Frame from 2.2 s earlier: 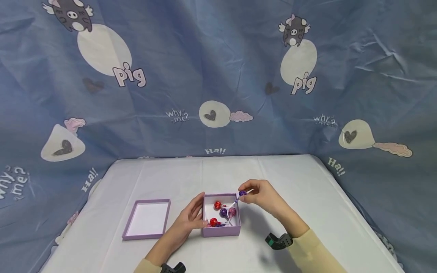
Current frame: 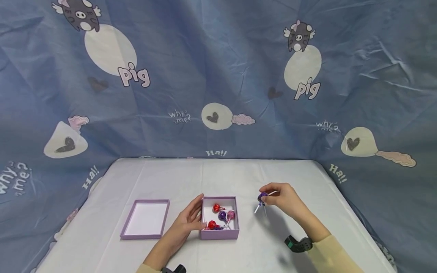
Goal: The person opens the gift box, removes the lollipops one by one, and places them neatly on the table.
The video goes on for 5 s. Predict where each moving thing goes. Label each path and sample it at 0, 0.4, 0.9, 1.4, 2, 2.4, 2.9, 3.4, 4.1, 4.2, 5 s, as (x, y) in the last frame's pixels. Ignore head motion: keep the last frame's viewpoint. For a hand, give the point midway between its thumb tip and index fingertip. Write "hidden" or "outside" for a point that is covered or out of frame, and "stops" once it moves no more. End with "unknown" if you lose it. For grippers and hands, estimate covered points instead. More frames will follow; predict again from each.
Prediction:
purple lollipop: (263, 196) (267, 196) (273, 193) (272, 196) (270, 198) stops
right hand: (255, 196) (259, 195) (265, 193) (266, 194) (266, 195) (264, 197) (265, 198) (268, 192) (270, 182) (268, 182) (258, 183)

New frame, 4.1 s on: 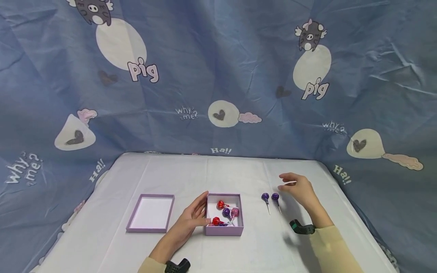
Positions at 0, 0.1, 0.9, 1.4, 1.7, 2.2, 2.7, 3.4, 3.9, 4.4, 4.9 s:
right hand: (275, 181) (273, 181) (264, 181) (255, 184) (246, 188) (237, 196) (228, 205) (219, 217) (218, 218) stops

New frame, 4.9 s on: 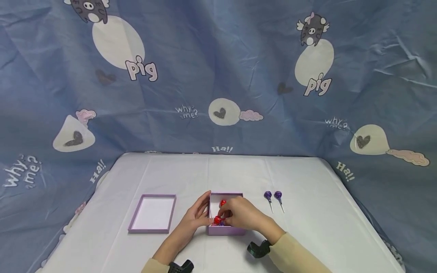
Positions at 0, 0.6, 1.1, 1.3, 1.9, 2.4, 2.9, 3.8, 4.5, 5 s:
red lollipop: (218, 220) (217, 220) (216, 218) (217, 217) (220, 210) (221, 207) (221, 204) (224, 201) (226, 197) (230, 194)
right hand: (218, 219) (214, 218) (211, 219) (212, 218) (214, 212) (215, 209) (215, 205) (217, 202) (219, 199) (223, 196)

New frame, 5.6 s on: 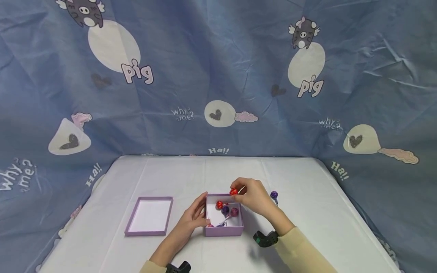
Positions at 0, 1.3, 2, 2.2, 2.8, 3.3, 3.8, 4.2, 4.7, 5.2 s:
red lollipop: (234, 192) (251, 192) (262, 190) (266, 190) (275, 190) (280, 190) (285, 190) (286, 192) stops
right hand: (227, 193) (245, 193) (256, 191) (259, 191) (267, 190) (272, 189) (278, 190) (279, 193) (277, 195) (277, 196)

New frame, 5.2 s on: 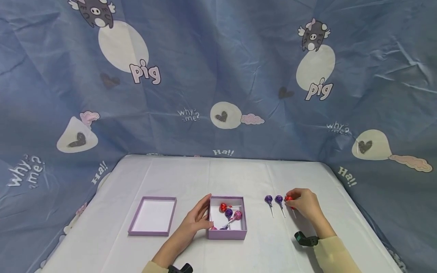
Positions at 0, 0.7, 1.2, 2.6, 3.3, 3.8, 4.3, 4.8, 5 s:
right hand: (282, 200) (281, 199) (283, 198) (278, 190) (269, 193) (261, 192) (253, 191) (246, 193) (243, 195)

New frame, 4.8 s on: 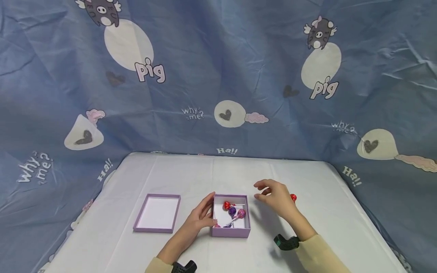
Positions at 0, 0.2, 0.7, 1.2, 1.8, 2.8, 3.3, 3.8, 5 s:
right hand: (250, 192) (246, 193) (238, 199) (228, 205) (219, 214) (214, 221) stops

